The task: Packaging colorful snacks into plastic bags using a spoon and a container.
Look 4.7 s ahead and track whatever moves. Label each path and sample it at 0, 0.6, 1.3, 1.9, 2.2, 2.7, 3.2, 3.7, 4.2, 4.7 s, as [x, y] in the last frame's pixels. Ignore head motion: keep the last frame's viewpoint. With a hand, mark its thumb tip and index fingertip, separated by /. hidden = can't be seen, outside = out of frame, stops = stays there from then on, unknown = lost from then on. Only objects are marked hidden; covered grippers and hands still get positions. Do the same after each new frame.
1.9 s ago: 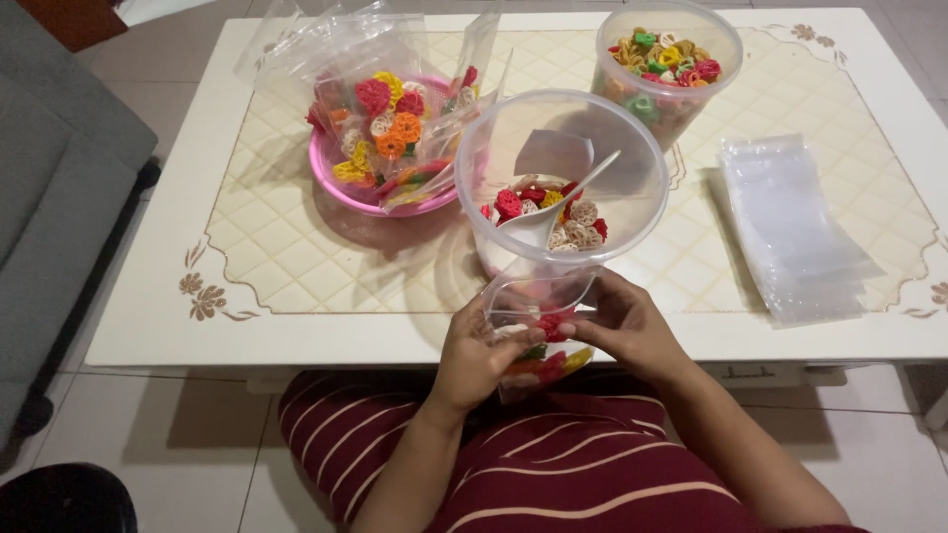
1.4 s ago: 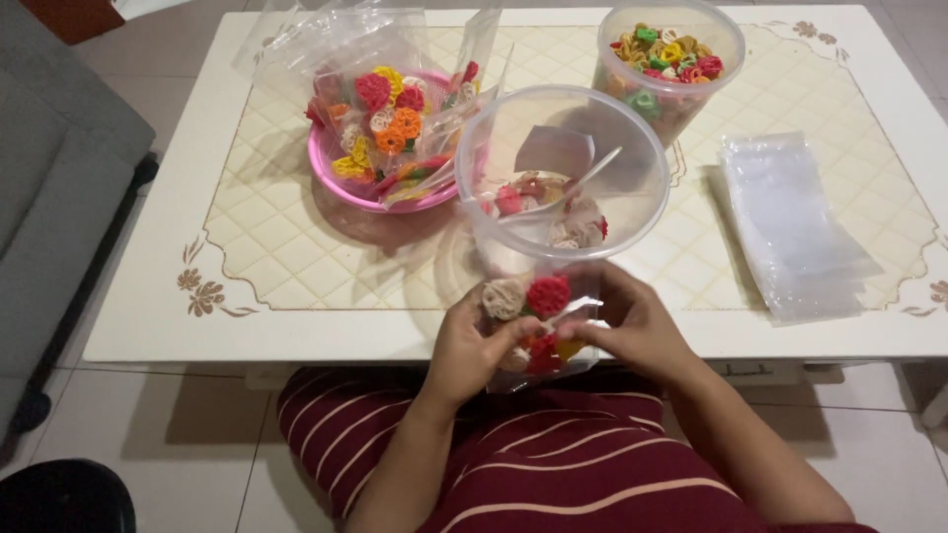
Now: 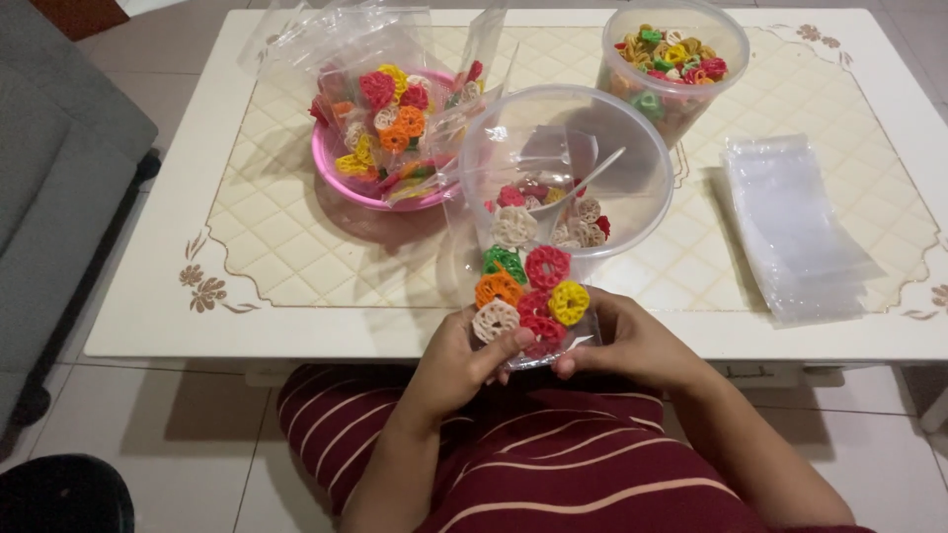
clear plastic bag of colorful snacks: [527, 266] [522, 261] [535, 267] [530, 275] [549, 295] [553, 307] [544, 350] [550, 331] [554, 344] [556, 344]
left hand: [535, 332]/[514, 346] [537, 327]/[517, 350] [542, 329]/[526, 329] [540, 331]/[532, 319] [548, 353]/[541, 339] [553, 343]/[546, 308] [549, 324]/[538, 311] [536, 318]/[535, 309] [555, 334]/[548, 324] [560, 331]/[549, 330]
right hand: [546, 371]/[535, 314] [547, 361]/[543, 316] [559, 344]/[563, 316] [561, 332]/[560, 321] [567, 330]/[557, 309] [577, 334]/[570, 319] [561, 347]/[554, 334] [580, 314]/[578, 304] [567, 335]/[562, 323] [568, 330]/[564, 324]

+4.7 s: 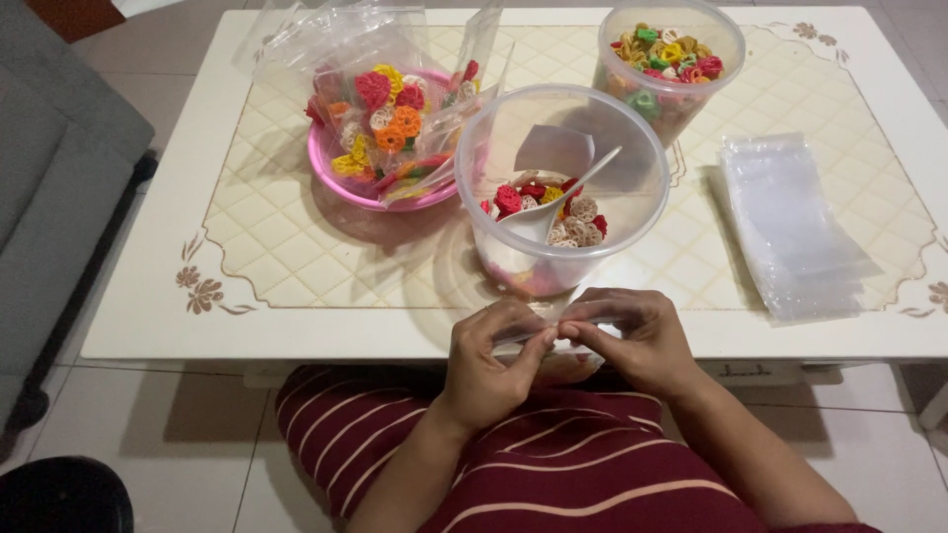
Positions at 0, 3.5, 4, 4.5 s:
clear plastic bag of colorful snacks: [554, 343] [450, 113] stops
clear plastic bag: [788, 227] [772, 184] [808, 163] [764, 151]
right hand: [566, 329]/[562, 323] [852, 226]/[843, 220] [893, 229]/[885, 218] [803, 246]/[785, 251]

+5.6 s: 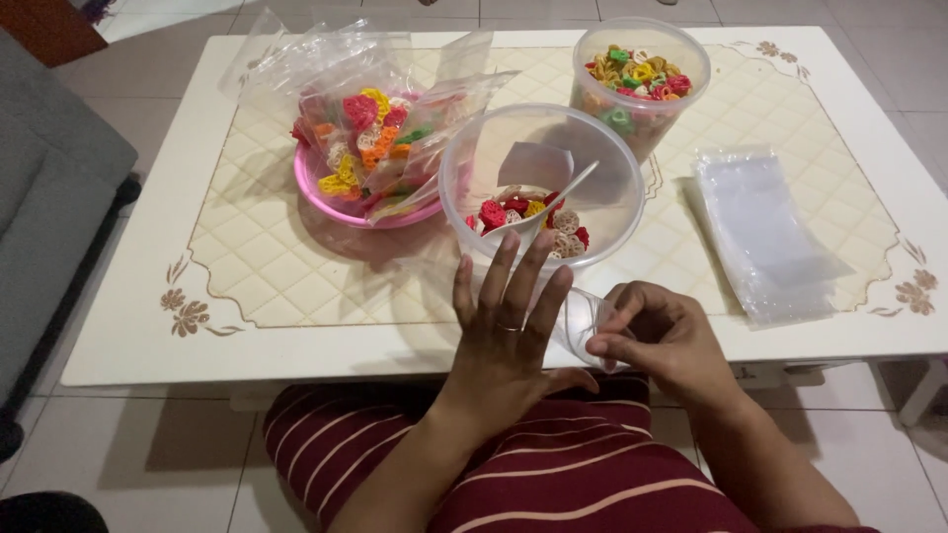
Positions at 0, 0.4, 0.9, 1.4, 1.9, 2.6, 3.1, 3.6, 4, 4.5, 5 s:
clear plastic bag: [563, 318] [575, 343] [482, 339] [560, 341] [553, 346] [439, 305] [445, 315] [443, 313] [457, 311] stops
white plastic spoon: [526, 227] [526, 227] [526, 227] [526, 227] [526, 227] [526, 242] [529, 242] [525, 226] [538, 186] [530, 239] [527, 249]
left hand: [609, 381]/[564, 275] [599, 357]/[573, 306] [590, 353]/[597, 301] [546, 372]/[517, 291] [546, 422]/[505, 285] [482, 342]/[398, 251] [485, 351]/[407, 262] [486, 343]/[411, 259] [494, 337]/[429, 255] [488, 335]/[417, 255] [489, 336]/[420, 256]
right hand: [588, 348]/[614, 340] [591, 364]/[628, 347] [588, 378]/[588, 327] [591, 396]/[570, 301] [582, 394]/[557, 306] [555, 224]/[548, 230] [557, 222]/[553, 222] [576, 194]/[568, 189] [621, 164]/[611, 152] [571, 218]/[563, 218] [540, 239]/[541, 240]

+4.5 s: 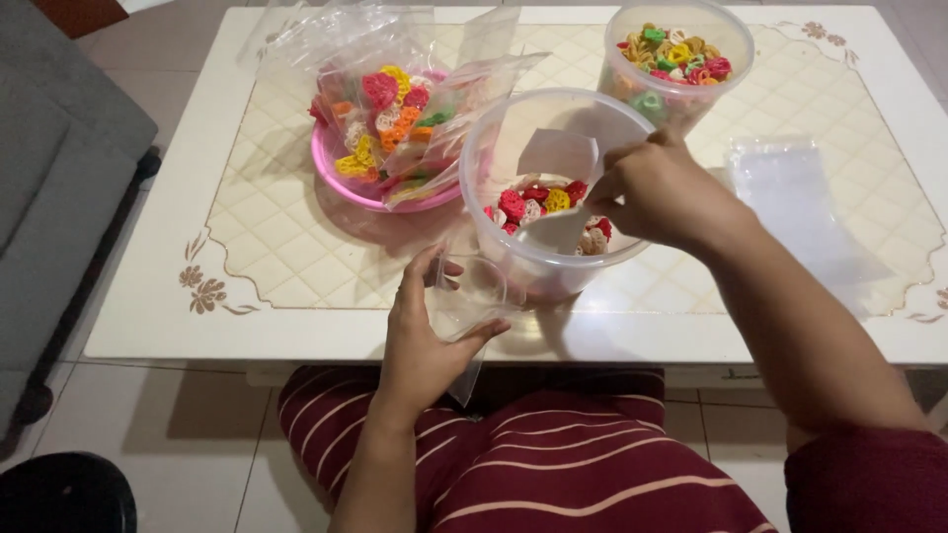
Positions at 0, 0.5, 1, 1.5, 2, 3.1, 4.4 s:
white plastic spoon: [555, 230] [550, 239] [565, 213] [538, 157] [533, 213] [523, 195] [552, 212]
right hand: [599, 209]/[591, 208] [564, 228]/[564, 230] [642, 182]/[626, 177] [637, 153]/[640, 146] [567, 195]/[566, 196] [625, 184]/[622, 173] [589, 191]/[591, 193]

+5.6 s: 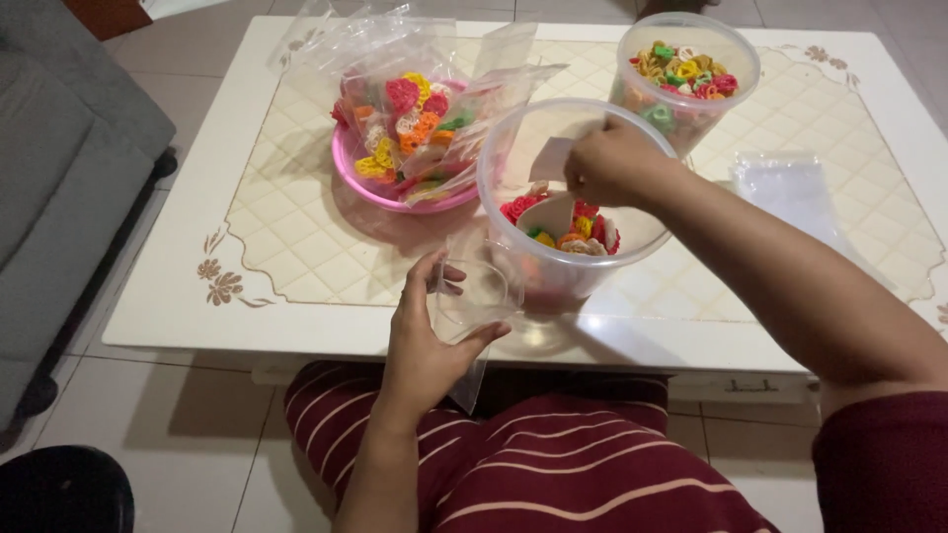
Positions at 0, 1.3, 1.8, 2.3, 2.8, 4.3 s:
white plastic spoon: [551, 213] [576, 183] [572, 209] [563, 201] [555, 158] [589, 236]
right hand: [572, 192]/[580, 190] [649, 177]/[646, 174] [620, 179]/[622, 187] [611, 203]/[613, 205] [615, 183]/[612, 181] [611, 216]/[606, 212]

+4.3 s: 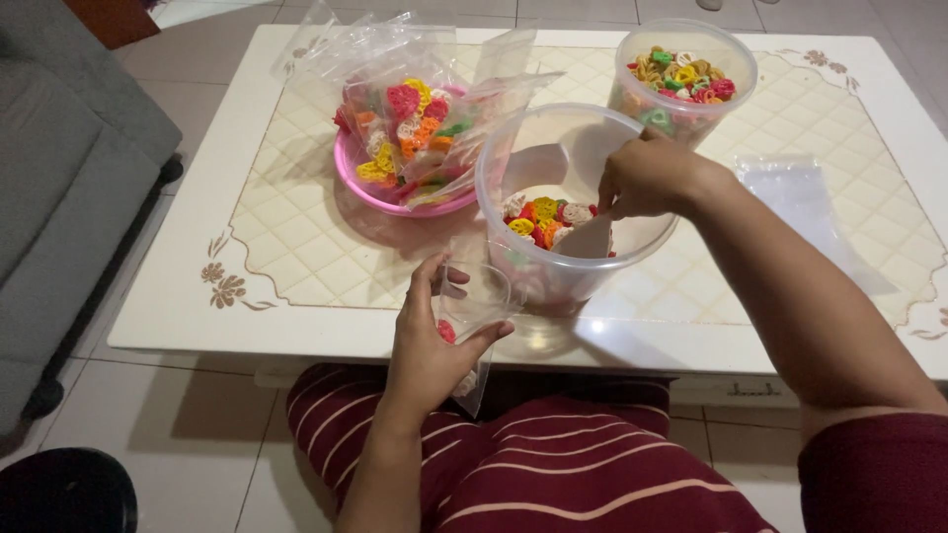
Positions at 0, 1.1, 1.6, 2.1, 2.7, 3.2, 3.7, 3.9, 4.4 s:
white plastic spoon: [588, 237] [562, 208] [534, 216] [579, 231] [583, 247] [568, 223] [554, 203] [541, 203] [536, 218]
left hand: [511, 330]/[446, 255] [524, 325]/[465, 252] [521, 323]/[467, 254] [515, 326]/[455, 252] [516, 326]/[456, 252] [517, 324]/[461, 252] [526, 325]/[470, 250] stops
right hand: [609, 216]/[605, 213] [646, 187]/[630, 180] [608, 193]/[599, 182] [619, 200]/[611, 202] [605, 226]/[598, 226] [631, 198]/[617, 190] [640, 182]/[619, 172] [622, 194]/[606, 179] [617, 192]/[606, 192]

